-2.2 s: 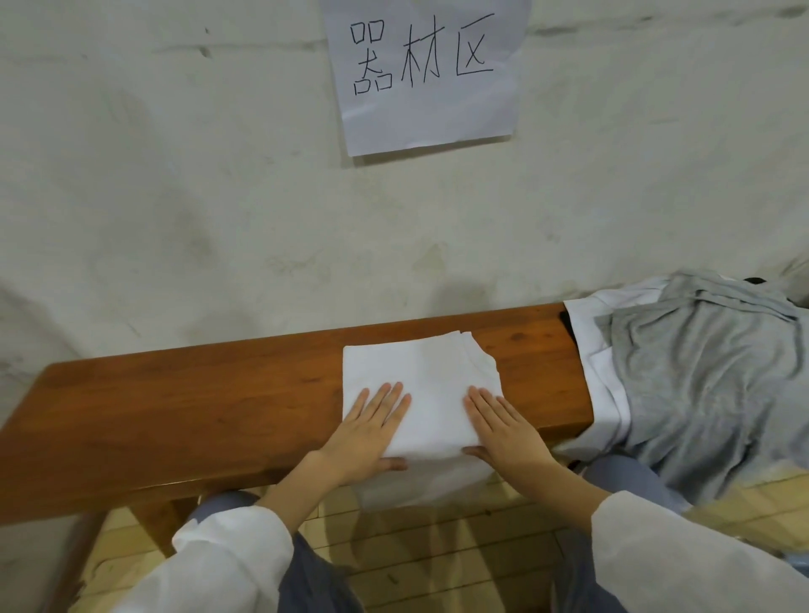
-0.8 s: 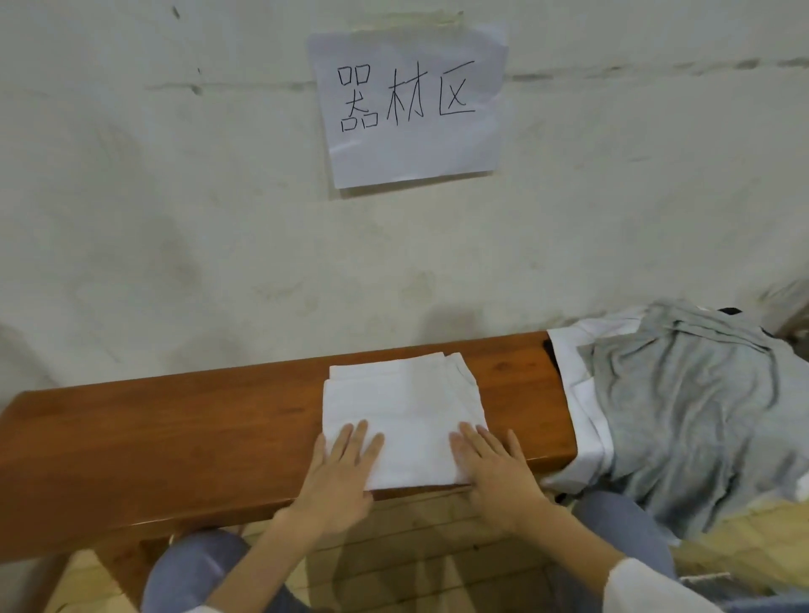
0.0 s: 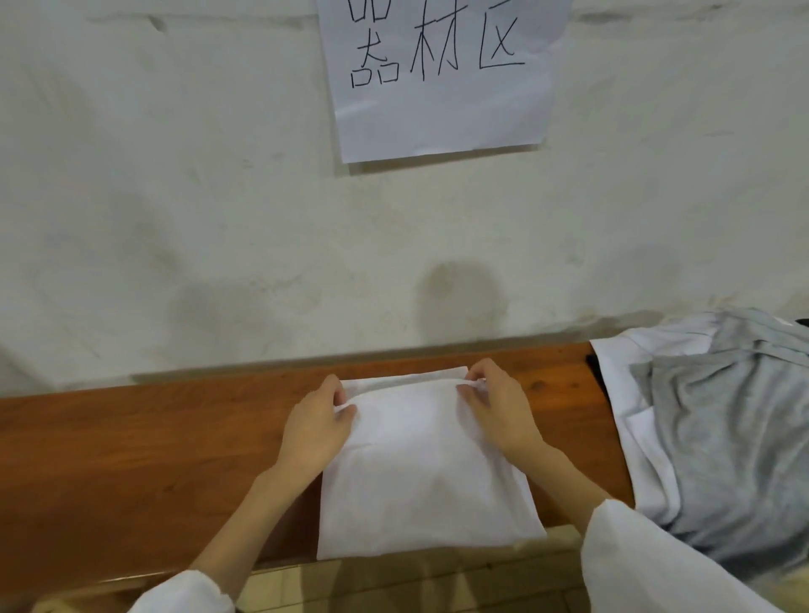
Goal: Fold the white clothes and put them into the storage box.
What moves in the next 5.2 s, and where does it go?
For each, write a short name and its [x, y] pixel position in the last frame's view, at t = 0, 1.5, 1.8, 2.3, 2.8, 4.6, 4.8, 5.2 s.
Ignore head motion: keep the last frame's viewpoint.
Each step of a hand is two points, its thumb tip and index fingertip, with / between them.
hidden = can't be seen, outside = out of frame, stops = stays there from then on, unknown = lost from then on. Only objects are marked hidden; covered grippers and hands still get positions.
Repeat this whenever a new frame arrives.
white tank top: [420, 463] [419, 452] [438, 456] outside outside outside outside outside
left hand: [349, 401]/[343, 405] [361, 472]/[338, 477] [363, 477]/[338, 442] [782, 533]/[794, 506] outside unknown
right hand: [461, 385]/[467, 382] [484, 473]/[508, 475] [536, 465]/[551, 456] outside outside outside outside outside

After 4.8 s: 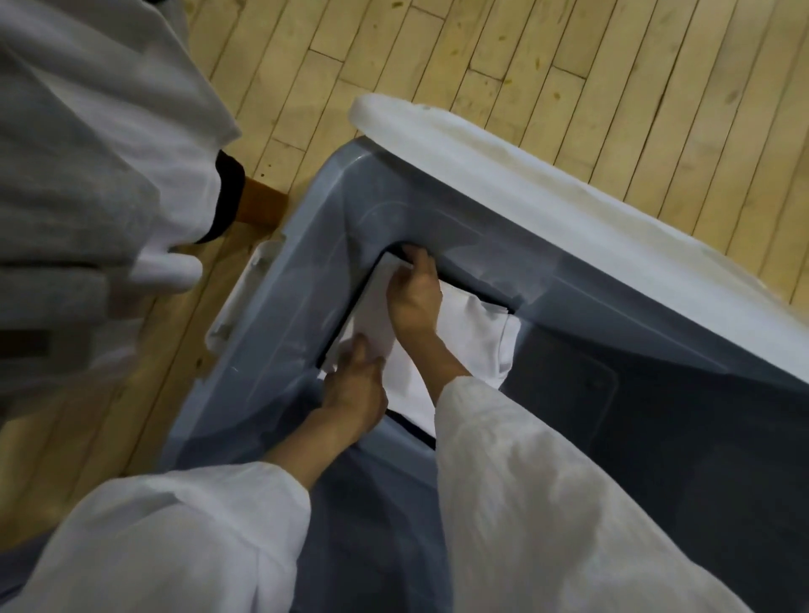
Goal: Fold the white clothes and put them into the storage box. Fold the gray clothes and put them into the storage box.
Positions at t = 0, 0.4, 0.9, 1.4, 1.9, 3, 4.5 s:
white tank top: [436, 341] [419, 349] [389, 358] [389, 358] hidden hidden hidden
gray tank top: [63, 196] [63, 196] [63, 196] [63, 196] outside outside outside
left hand: [375, 372]/[378, 344] [363, 389]/[383, 364] [364, 338]/[381, 336] unknown
right hand: [403, 271]/[405, 251] [444, 344]/[467, 306] [422, 334]/[430, 310] unknown

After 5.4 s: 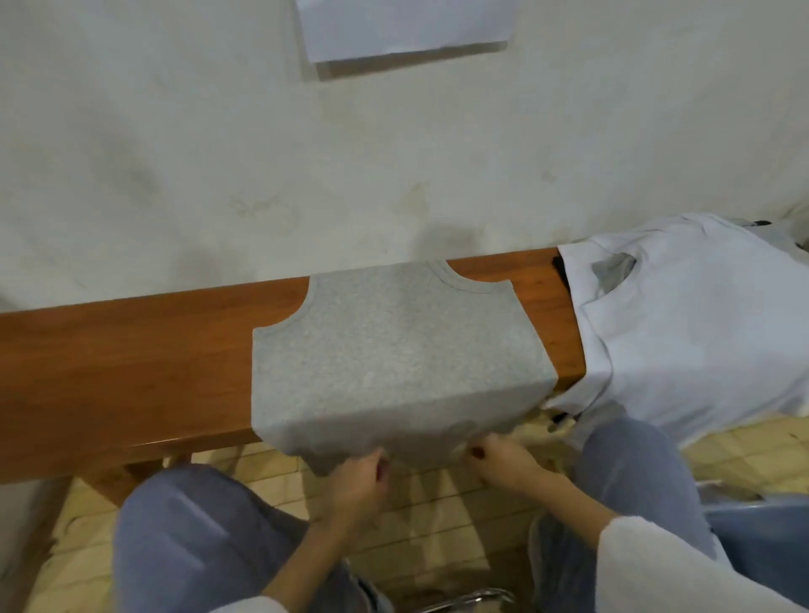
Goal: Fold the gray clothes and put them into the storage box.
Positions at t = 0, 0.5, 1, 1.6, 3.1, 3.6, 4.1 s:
gray tank top: [402, 367] [401, 371] [399, 374] [406, 384] [399, 356] [394, 362] [402, 379]

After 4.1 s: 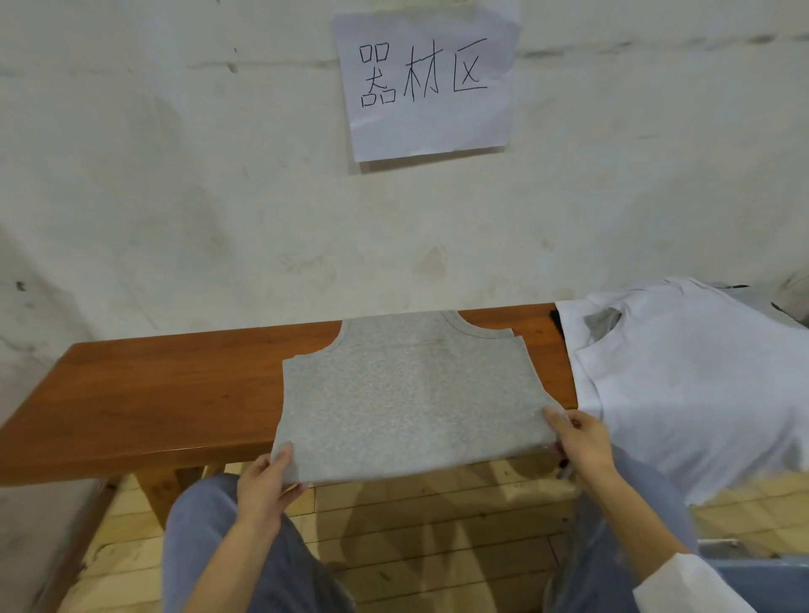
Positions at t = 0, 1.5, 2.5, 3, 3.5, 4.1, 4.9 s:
gray tank top: [415, 402] [414, 377] [417, 384] [413, 384] [406, 401] [409, 405] [415, 371]
left hand: [294, 449]/[293, 456] [251, 312]/[250, 309] [418, 346]/[418, 334] [400, 389]/[386, 367] [400, 438]/[390, 379] [370, 382]/[360, 382] [370, 432]/[397, 382]
right hand: [547, 407]/[547, 421] [557, 294]/[552, 285] [445, 364]/[483, 349] [430, 374]/[440, 339] [441, 425]/[442, 373] [458, 358]/[473, 364] [488, 412]/[467, 372]

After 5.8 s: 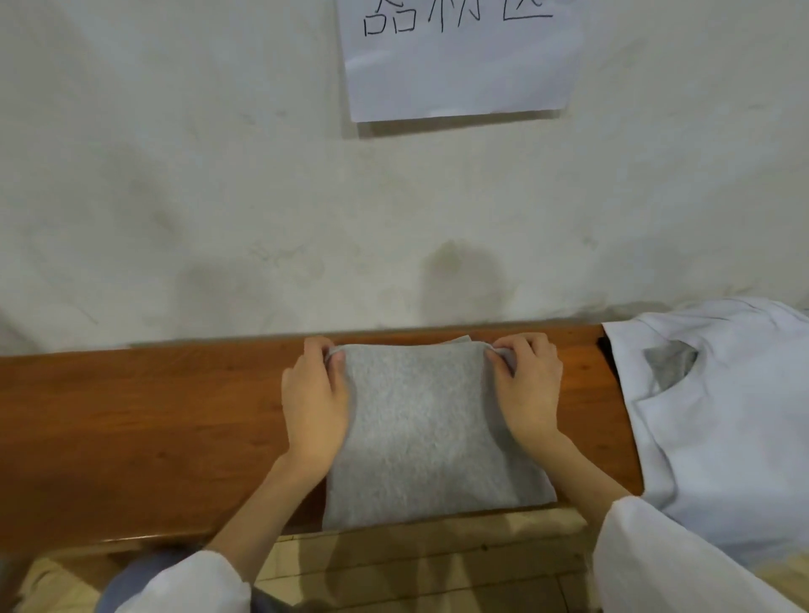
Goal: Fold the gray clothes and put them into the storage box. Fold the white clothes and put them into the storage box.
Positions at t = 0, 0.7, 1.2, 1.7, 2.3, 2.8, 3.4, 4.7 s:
gray tank top: [425, 432] [425, 421] [423, 435] [530, 484] outside outside outside outside
left hand: [336, 350]/[338, 353] [427, 429]/[410, 376] [370, 438]/[330, 446] [435, 441]/[383, 399] outside outside outside outside
right hand: [493, 349]/[494, 349] [451, 411]/[462, 368] [495, 417]/[520, 411] [598, 436]/[617, 405] outside outside outside outside

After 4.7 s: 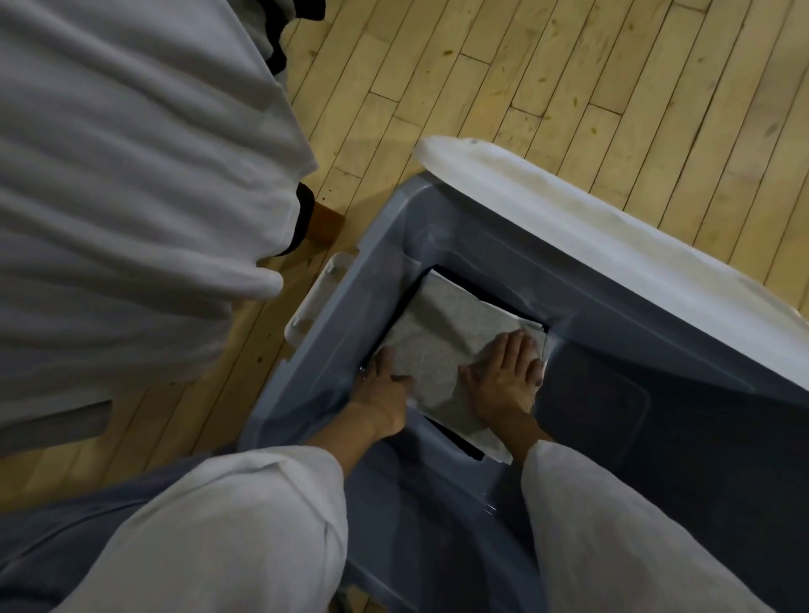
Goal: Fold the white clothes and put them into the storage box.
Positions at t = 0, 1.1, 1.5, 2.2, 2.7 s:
gray tank top: [453, 358] [284, 579] hidden hidden hidden
white tank top: [126, 202] [126, 202] [60, 111] outside outside
left hand: [393, 401]/[411, 370] outside outside unknown
right hand: [464, 364]/[510, 334] outside outside outside outside

